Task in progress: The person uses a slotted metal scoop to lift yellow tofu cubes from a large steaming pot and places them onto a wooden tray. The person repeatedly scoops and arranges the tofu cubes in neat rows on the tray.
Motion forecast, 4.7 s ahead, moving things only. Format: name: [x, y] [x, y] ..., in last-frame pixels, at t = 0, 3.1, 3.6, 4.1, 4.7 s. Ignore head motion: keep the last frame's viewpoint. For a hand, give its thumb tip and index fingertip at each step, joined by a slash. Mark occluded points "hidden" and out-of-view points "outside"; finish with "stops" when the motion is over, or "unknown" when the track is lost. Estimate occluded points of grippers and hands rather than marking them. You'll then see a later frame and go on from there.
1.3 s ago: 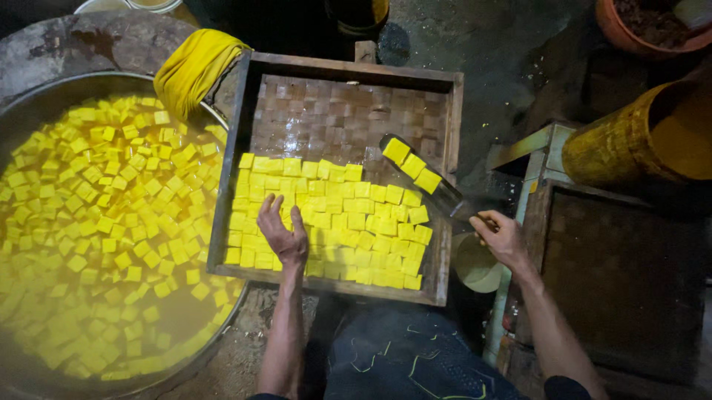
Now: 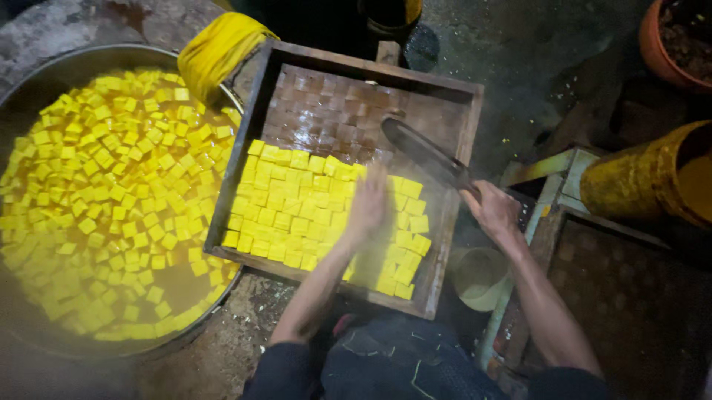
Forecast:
slotted metal scoop: [439, 164] [227, 273] [227, 273] [227, 273] [318, 219]
row of yellow tofu cubes: [389, 181] [365, 195] stops
left hand: [394, 194]/[389, 165] outside outside outside [188, 270]/[182, 267]

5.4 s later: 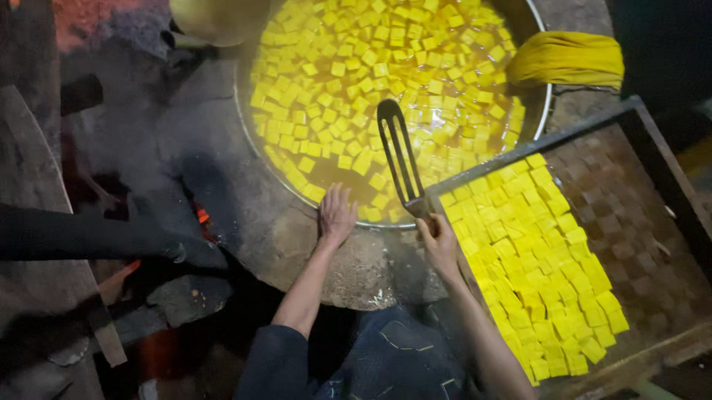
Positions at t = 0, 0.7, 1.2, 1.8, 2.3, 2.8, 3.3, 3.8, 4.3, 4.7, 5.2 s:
slotted metal scoop: [407, 178] [377, 178] [348, 148] [361, 175] [372, 150] [383, 162] [354, 158] [398, 138] [613, 238] [617, 224] [595, 238]
row of yellow tofu cubes: hidden hidden [317, 110] [359, 150] [375, 122] [377, 126] [339, 131] [387, 89] [593, 201] [570, 174] [563, 189]
left hand: [359, 199]/[349, 182] [365, 213]/[352, 199] [365, 217]/[351, 204] [364, 217]/[354, 206] [356, 216]/[348, 205] [359, 214]/[350, 204] [359, 216]/[349, 207] [353, 214]/[346, 200] [444, 173]/[447, 159] [534, 169]/[547, 156] [526, 189]/[556, 173]
right hand: [418, 221]/[425, 221] [385, 192]/[396, 198] [359, 157]/[364, 160] [368, 187]/[368, 196] [371, 163]/[372, 175] [384, 183]/[389, 183] [359, 167]/[364, 171] [425, 173]/[424, 173] [617, 273]/[627, 274] [603, 271]/[621, 271] [600, 283]/[617, 276]

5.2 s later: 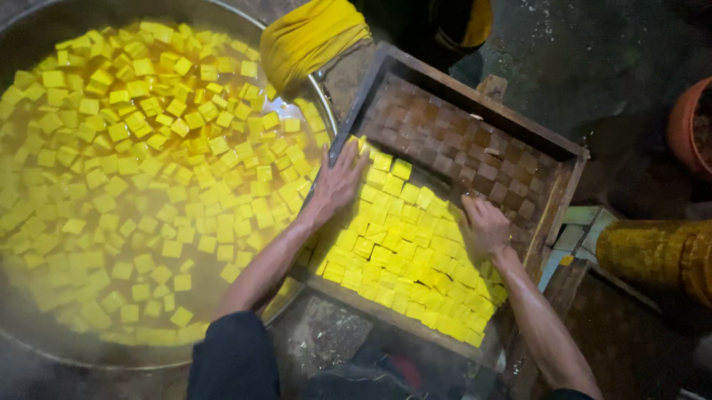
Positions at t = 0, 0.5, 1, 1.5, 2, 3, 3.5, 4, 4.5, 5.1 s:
slotted metal scoop: [432, 181] [298, 201] [247, 273] [190, 251] [209, 264] [188, 251] [141, 271] [314, 208] [471, 191] [505, 204]
row of yellow tofu cubes: hidden hidden hidden [148, 250] [179, 255] [161, 256] [93, 272] [281, 191] [442, 166] [435, 181]
left hand: [354, 179]/[364, 150] [246, 293]/[224, 283] [239, 311]/[218, 306] [242, 315]/[223, 309] [244, 312]/[227, 307] [245, 314]/[227, 309] [242, 315]/[225, 310] [240, 310]/[224, 306] [287, 250]/[275, 242] [418, 175]/[420, 147]
right hand: [461, 212]/[468, 198] [342, 241]/[343, 237] [268, 283]/[282, 274] [203, 261]/[217, 252] [235, 270]/[246, 265] [204, 262]/[216, 251] [165, 275]/[171, 265] [356, 234]/[359, 223] [495, 220]/[502, 203] [527, 253]/[532, 236]

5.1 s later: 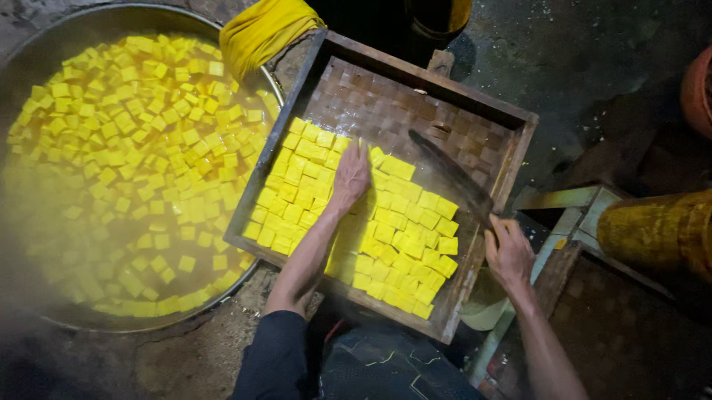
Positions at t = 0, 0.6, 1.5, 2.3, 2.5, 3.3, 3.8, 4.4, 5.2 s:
slotted metal scoop: [461, 182] [401, 175] [179, 234] [156, 279] [188, 263] [149, 195] [435, 205] [498, 193] [537, 241]
row of yellow tofu cubes: hidden hidden hidden [110, 279] [149, 258] [110, 169] [411, 175] [453, 187] [454, 190]
left hand: [366, 157]/[365, 129] [298, 228]/[294, 208] [223, 291]/[203, 287] [224, 290]/[211, 288] [222, 292]/[207, 287] [217, 298]/[204, 290] [214, 284]/[199, 278] [379, 190]/[374, 174] [481, 207]/[487, 185]
right hand: [485, 232]/[490, 215] [417, 229]/[418, 216] [192, 238]/[202, 229] [184, 274]/[197, 268] [219, 268]/[221, 259] [181, 226]/[189, 214] [462, 224]/[473, 213] [524, 221]/[538, 214] [549, 295]/[558, 294]

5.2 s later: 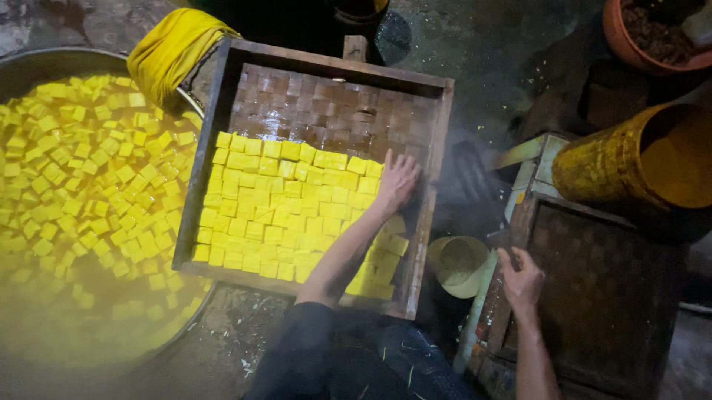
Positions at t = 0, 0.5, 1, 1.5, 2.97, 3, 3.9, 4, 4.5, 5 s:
slotted metal scoop: [482, 203] [458, 202] [453, 187] [207, 241] [132, 261] [138, 264] [69, 287] [78, 266] [300, 131] [316, 125]
row of yellow tofu cubes: hidden hidden hidden hidden [82, 246] [90, 251] [4, 284] [11, 258] [259, 116] [251, 126]
left hand: [418, 182]/[419, 159] [354, 205]/[351, 176] [227, 260]/[209, 248] [160, 322]/[135, 322] [175, 323]/[160, 324] [174, 323]/[159, 324] [178, 323]/[164, 325] [177, 324]/[163, 325] [175, 233]/[158, 224] [232, 124]/[228, 96]
right hand: [502, 254]/[511, 250] [478, 250]/[487, 246] [477, 227]/[497, 220] [258, 257]/[264, 255] [160, 280]/[168, 274] [163, 282]/[171, 277] [110, 293]/[118, 288] [129, 271]/[134, 266] [331, 150]/[342, 140] [348, 150]/[358, 141]

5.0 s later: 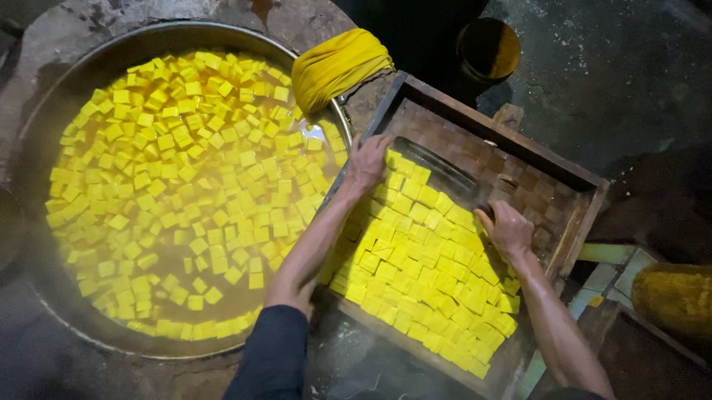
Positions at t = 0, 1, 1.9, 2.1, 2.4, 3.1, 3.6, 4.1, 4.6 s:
slotted metal scoop: [451, 178] [214, 303] [161, 294] [241, 276] [218, 280] [175, 253] [233, 278] [178, 278] [244, 263]
row of yellow tofu cubes: [405, 166] [385, 169] stops
row of yellow tofu cubes: hidden hidden hidden hidden hidden [130, 231] [229, 277] [154, 282] [229, 255]
left hand: [383, 156]/[392, 131] [235, 339]/[215, 332] [246, 335]/[226, 330] [250, 335]/[232, 328] [246, 336]/[230, 331] [252, 339]/[231, 334] [253, 338]/[226, 330] stops
right hand: [476, 213]/[489, 207] [243, 308]/[262, 302] [199, 306]/[212, 291] [268, 292]/[282, 281] [232, 289]/[246, 292] [192, 266]/[209, 264] [258, 285]/[274, 279] [202, 281]/[219, 272] [270, 280]/[280, 271]

